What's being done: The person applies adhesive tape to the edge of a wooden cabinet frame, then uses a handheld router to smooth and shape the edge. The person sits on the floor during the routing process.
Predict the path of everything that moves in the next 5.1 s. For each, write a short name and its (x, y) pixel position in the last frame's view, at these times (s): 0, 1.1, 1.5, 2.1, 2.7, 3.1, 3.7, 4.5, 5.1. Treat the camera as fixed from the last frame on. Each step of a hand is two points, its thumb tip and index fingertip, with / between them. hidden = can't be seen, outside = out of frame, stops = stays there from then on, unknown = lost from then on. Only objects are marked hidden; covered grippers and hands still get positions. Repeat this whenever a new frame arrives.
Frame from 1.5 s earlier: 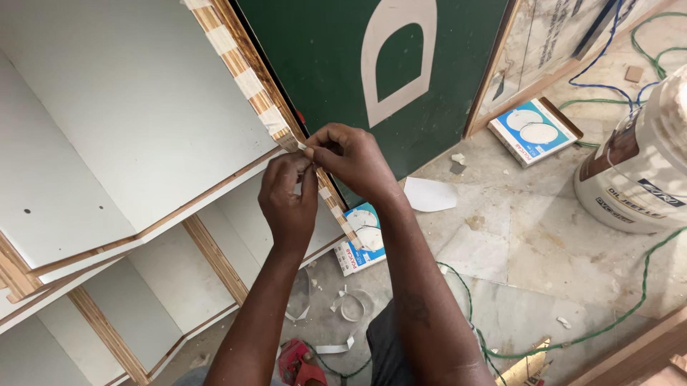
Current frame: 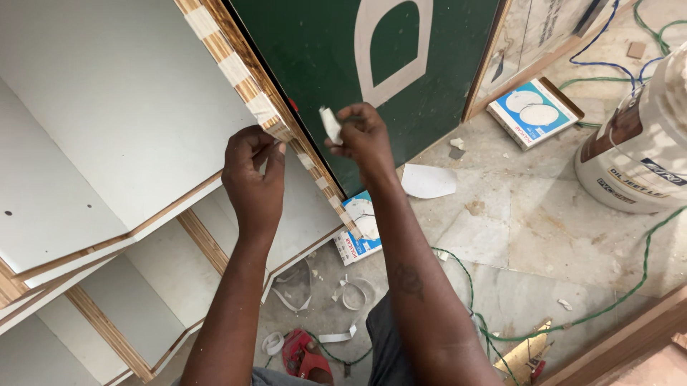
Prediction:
crumpled white masking tape: (331, 125) (307, 133) (297, 136) (291, 139) (294, 139) (291, 137) (299, 127) (330, 121) (326, 128)
left hand: (282, 146)/(269, 137) (288, 147)/(272, 140) (270, 149)/(254, 139) (256, 145)/(251, 141) (275, 164)/(269, 163) (308, 178)/(300, 159) (280, 140)/(226, 109) (278, 148)/(282, 107) (301, 151)/(268, 122)
right hand: (344, 130)/(343, 119) (300, 150)/(297, 142) (300, 142)/(290, 130) (293, 142)/(285, 137) (306, 135)/(300, 132) (297, 140)/(300, 140) (304, 132)/(303, 133) (341, 122)/(335, 119) (335, 121)/(335, 127)

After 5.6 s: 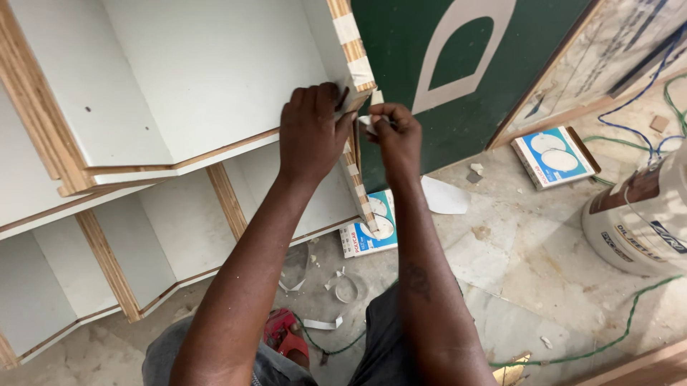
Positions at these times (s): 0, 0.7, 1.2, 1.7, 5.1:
right hand: (376, 115)/(372, 110) (388, 114)/(386, 108) unknown

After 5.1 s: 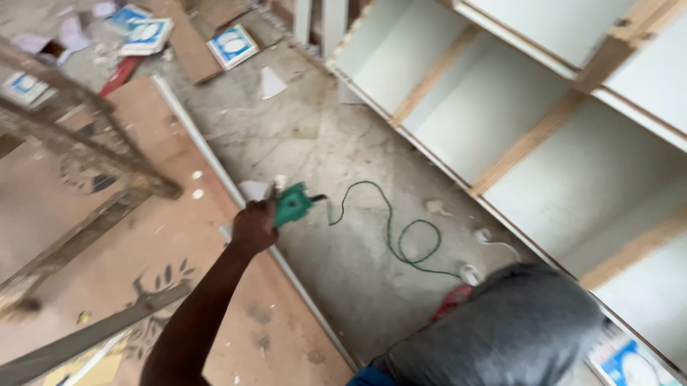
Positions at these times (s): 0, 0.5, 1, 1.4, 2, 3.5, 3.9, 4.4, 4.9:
green handheld trim router: (281, 208) (602, 224) outside outside outside outside outside outside outside
left hand: (271, 230)/(273, 185) (594, 256)/(675, 290) (583, 271)/(587, 269) outside outside outside outside outside outside
right hand: (634, 274)/(650, 244) (661, 315)/(632, 266) outside outside outside outside outside outside outside

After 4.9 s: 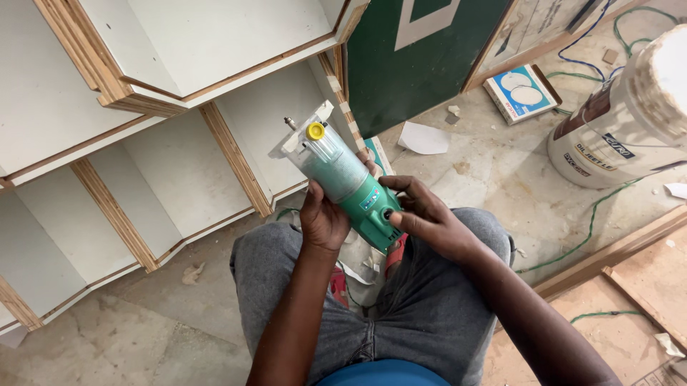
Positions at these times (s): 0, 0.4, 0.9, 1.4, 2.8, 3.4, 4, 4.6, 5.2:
green handheld trim router: (347, 184) (332, 203) (329, 214) (369, 191) (419, 185) (430, 181) (436, 169) (437, 177) (449, 150)
left hand: (309, 185)/(343, 150) (273, 203)/(336, 164) (291, 193)/(334, 173) (329, 201)/(350, 154) (389, 185)/(393, 155) (403, 183)/(402, 157) (430, 242)/(422, 185) (434, 254)/(427, 183) (428, 213)/(403, 155)
right hand: (391, 222)/(381, 180) (377, 258)/(378, 194) (363, 271)/(379, 204) (362, 245)/(403, 169) (439, 191)/(404, 173) (452, 171)/(404, 165) (466, 151)/(419, 149) (441, 167)/(418, 161) (427, 167)/(449, 123)

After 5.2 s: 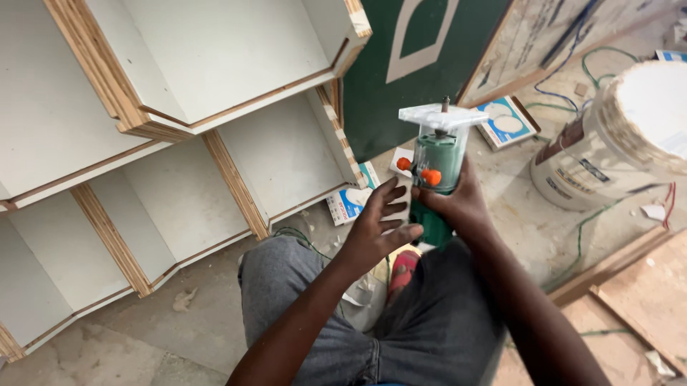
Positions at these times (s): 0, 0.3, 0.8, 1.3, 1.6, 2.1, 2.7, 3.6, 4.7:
green handheld trim router: (438, 175) (409, 130) (397, 109) (391, 99) (388, 93) (392, 89) (395, 87) (395, 89) (399, 106)
left hand: (419, 233)/(395, 178) (436, 167)/(414, 137) (427, 115)/(411, 106) (420, 104)/(402, 91) (417, 98)/(397, 87) (421, 95)/(406, 83) (423, 92)/(407, 80) (422, 95)/(405, 82) (415, 114)/(403, 99)
right hand: (418, 189)/(438, 150) (422, 161)/(426, 105) (420, 132)/(397, 80) (420, 125)/(387, 71) (417, 117)/(382, 62) (421, 112)/(389, 57) (422, 106)/(390, 53) (421, 104)/(396, 58) (429, 122)/(398, 76)

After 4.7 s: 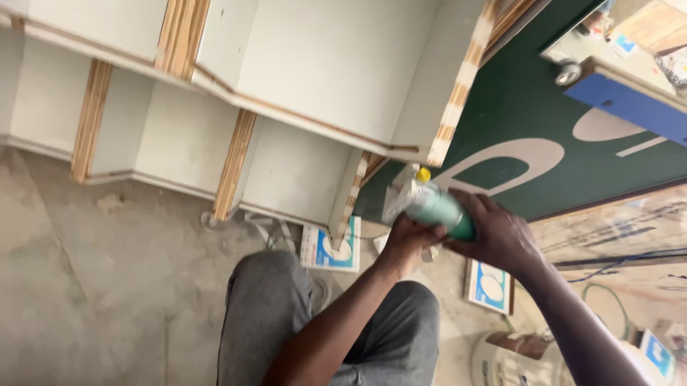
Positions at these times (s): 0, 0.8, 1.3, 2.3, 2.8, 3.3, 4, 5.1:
green handheld trim router: (432, 208) (453, 185) (443, 171) (448, 171) (455, 164) stops
left hand: (440, 227)/(439, 203) (464, 206)/(442, 179) (455, 192)/(434, 180) (465, 189)/(439, 173) (473, 186)/(446, 169) (473, 183)/(447, 166) stops
right hand: (446, 243)/(452, 185) (472, 215)/(467, 164) (465, 205)/(463, 158) (468, 201)/(465, 158) (475, 196)/(474, 151) stops

